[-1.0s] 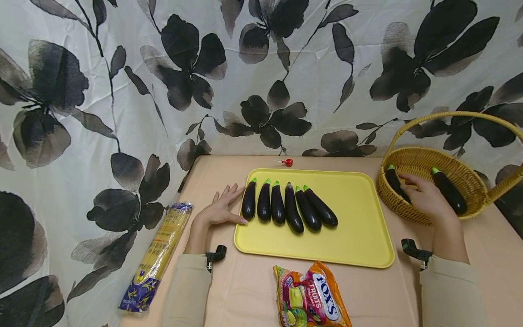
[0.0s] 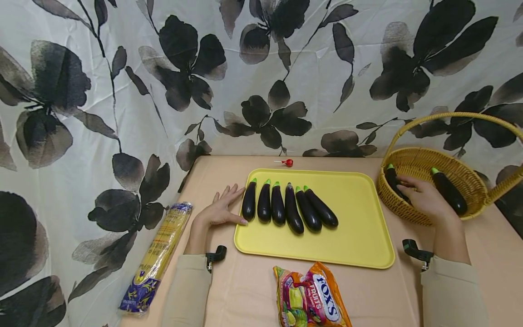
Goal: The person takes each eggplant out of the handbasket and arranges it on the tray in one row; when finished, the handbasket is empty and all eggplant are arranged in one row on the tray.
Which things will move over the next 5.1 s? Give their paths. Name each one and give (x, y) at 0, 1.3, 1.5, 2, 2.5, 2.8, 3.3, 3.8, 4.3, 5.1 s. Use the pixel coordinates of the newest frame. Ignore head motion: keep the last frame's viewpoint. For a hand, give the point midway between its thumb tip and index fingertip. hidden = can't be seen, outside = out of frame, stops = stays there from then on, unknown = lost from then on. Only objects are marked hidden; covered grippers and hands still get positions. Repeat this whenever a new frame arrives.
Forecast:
dark purple eggplant with green stem: (395, 184) (398, 175) (400, 173) (406, 169) (397, 173) (387, 173) (362, 181) (347, 191) (336, 199) (331, 203)
right hand: (398, 181) (399, 172) (402, 172) (411, 175) (403, 182) (392, 181) (365, 189) (347, 198) (336, 205) (333, 207)

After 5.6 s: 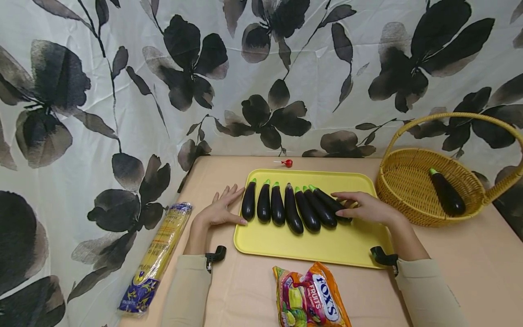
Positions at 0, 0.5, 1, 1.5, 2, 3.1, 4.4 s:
dark purple eggplant with green stem: (448, 193) (448, 193) (448, 193) (448, 193) (445, 192) (429, 193) (391, 181)
right hand: (335, 204) (355, 183) (387, 174) (421, 169) (433, 178) (426, 182) (391, 176)

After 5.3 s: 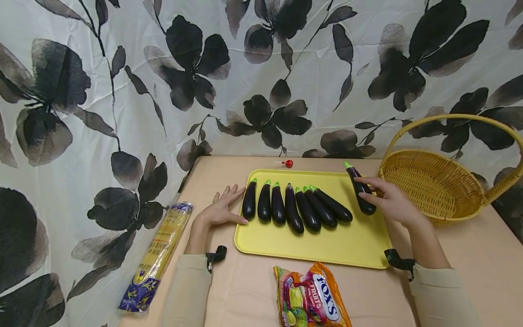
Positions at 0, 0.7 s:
dark purple eggplant with green stem: (361, 190) (354, 199)
right hand: (358, 187) (349, 195)

